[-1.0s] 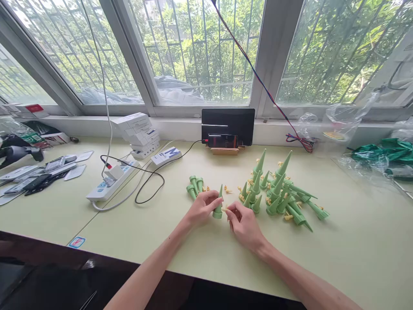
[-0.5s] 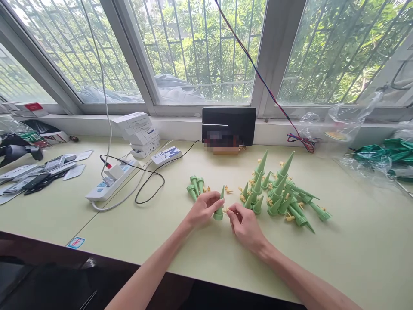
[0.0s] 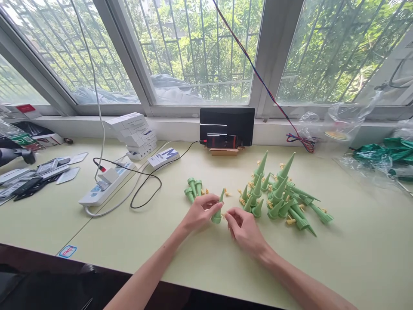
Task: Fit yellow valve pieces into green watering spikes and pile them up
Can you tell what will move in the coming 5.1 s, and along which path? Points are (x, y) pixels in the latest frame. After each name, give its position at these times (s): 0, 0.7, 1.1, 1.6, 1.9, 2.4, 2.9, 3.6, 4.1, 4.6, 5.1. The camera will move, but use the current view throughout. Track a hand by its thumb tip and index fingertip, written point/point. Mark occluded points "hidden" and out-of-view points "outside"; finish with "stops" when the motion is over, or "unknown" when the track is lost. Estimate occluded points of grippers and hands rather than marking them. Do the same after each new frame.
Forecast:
left hand: (222, 203)/(217, 210) (219, 215)/(213, 220) (220, 217)/(218, 222) (221, 217)/(219, 223) (221, 218)/(218, 222) (219, 214)/(215, 220) (219, 215)/(211, 221) (219, 218)/(209, 221) (219, 217)/(216, 223) (220, 216)/(214, 223) (219, 218)/(210, 223)
right hand: (225, 214)/(227, 223) (225, 215)/(229, 229) (225, 215)/(232, 229) (226, 217)/(231, 232) (226, 217)/(232, 232) (224, 215)/(222, 218) (226, 217)/(227, 224) (226, 216)/(231, 228) stops

